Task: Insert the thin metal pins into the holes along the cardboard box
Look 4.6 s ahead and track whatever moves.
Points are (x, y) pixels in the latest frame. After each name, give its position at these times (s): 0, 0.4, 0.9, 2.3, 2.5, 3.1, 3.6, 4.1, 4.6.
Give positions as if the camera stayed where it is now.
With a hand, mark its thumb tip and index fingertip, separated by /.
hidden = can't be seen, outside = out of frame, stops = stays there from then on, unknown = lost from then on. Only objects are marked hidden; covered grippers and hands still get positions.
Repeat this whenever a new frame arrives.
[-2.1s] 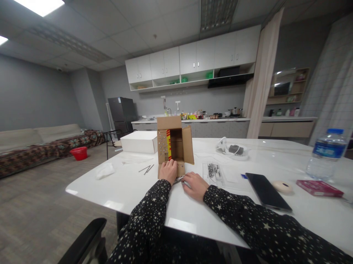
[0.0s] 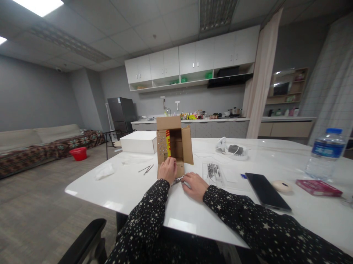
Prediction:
left hand: (174, 164)/(176, 163) (177, 165)/(179, 164) (178, 172)/(180, 171) (171, 177)/(173, 177) (175, 179)/(172, 178) (178, 184)/(174, 180) stops

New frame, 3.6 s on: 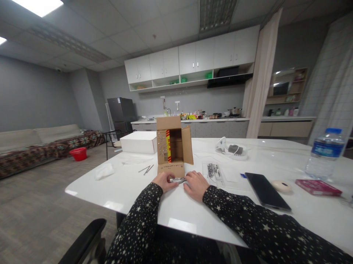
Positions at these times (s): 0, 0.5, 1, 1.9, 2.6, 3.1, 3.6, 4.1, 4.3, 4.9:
left hand: (177, 184)/(174, 180) (178, 184)/(175, 179) (179, 184)/(175, 178) (181, 182)/(175, 176) (181, 182)/(175, 176) (181, 183)/(174, 176) (181, 182)/(175, 177) (172, 171)/(172, 173) (172, 171)/(172, 173) (170, 170)/(170, 172)

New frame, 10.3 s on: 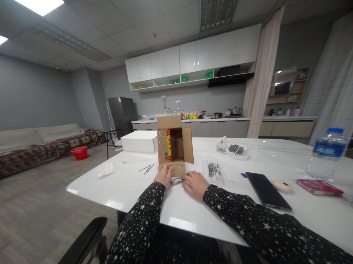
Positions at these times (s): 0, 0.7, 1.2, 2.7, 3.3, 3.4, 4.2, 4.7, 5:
left hand: (170, 168)/(171, 171) (176, 181)/(176, 182) (176, 183)/(177, 184) (164, 165)/(164, 166) (160, 163)/(160, 162) (161, 163)/(161, 162) stops

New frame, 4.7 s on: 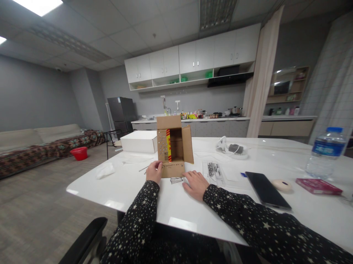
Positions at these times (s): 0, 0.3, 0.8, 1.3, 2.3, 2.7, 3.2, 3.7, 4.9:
left hand: (161, 164)/(162, 163) (162, 164)/(163, 164) (164, 166)/(164, 165) (163, 166)/(164, 165) (171, 175)/(172, 175) (175, 181)/(175, 182) (175, 182)/(175, 182) (175, 183)/(176, 184) (174, 173)/(174, 175)

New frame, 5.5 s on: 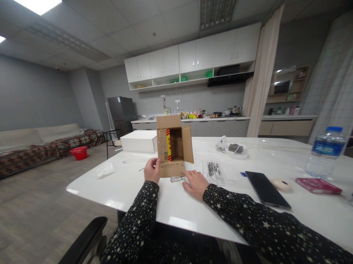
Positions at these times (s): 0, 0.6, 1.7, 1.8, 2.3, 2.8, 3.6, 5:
thin metal pin: (158, 159) (160, 160) (163, 163) (163, 162) (165, 163) (164, 164) hidden hidden
left hand: (159, 160)/(159, 160) (160, 162)/(160, 159) (163, 164)/(164, 164) (164, 165)/(164, 164) (165, 164)/(165, 164) (164, 164)/(165, 164) (171, 172)/(172, 173) (174, 175)/(173, 177)

